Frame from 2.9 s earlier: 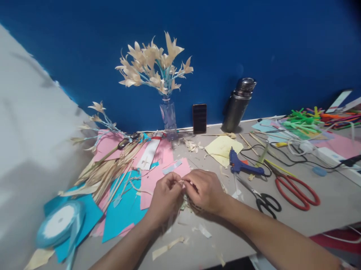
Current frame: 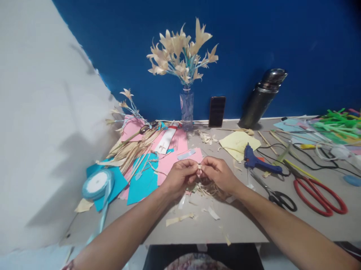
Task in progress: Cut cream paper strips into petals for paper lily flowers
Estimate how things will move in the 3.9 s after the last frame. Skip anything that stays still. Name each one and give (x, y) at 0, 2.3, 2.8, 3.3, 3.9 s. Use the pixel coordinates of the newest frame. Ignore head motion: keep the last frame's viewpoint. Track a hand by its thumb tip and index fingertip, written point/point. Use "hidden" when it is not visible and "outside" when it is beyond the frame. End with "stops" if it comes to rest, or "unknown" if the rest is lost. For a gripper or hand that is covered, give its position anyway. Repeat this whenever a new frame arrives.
off-white paper strip: hidden (238, 198) (238, 198) (225, 189) (237, 196)
left hand: (201, 167)/(198, 172) (174, 182)/(179, 181) (170, 197)/(176, 197) (186, 205)/(195, 207) (215, 211)/(215, 199)

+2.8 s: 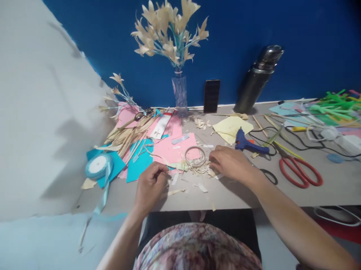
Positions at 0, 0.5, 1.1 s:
off-white paper strip: (218, 176) (212, 167) (223, 173)
left hand: (162, 174)/(167, 175) (176, 181)/(184, 182) (201, 185)/(202, 176)
right hand: (213, 162)/(214, 164) (216, 166)/(215, 168) (226, 174)/(223, 172)

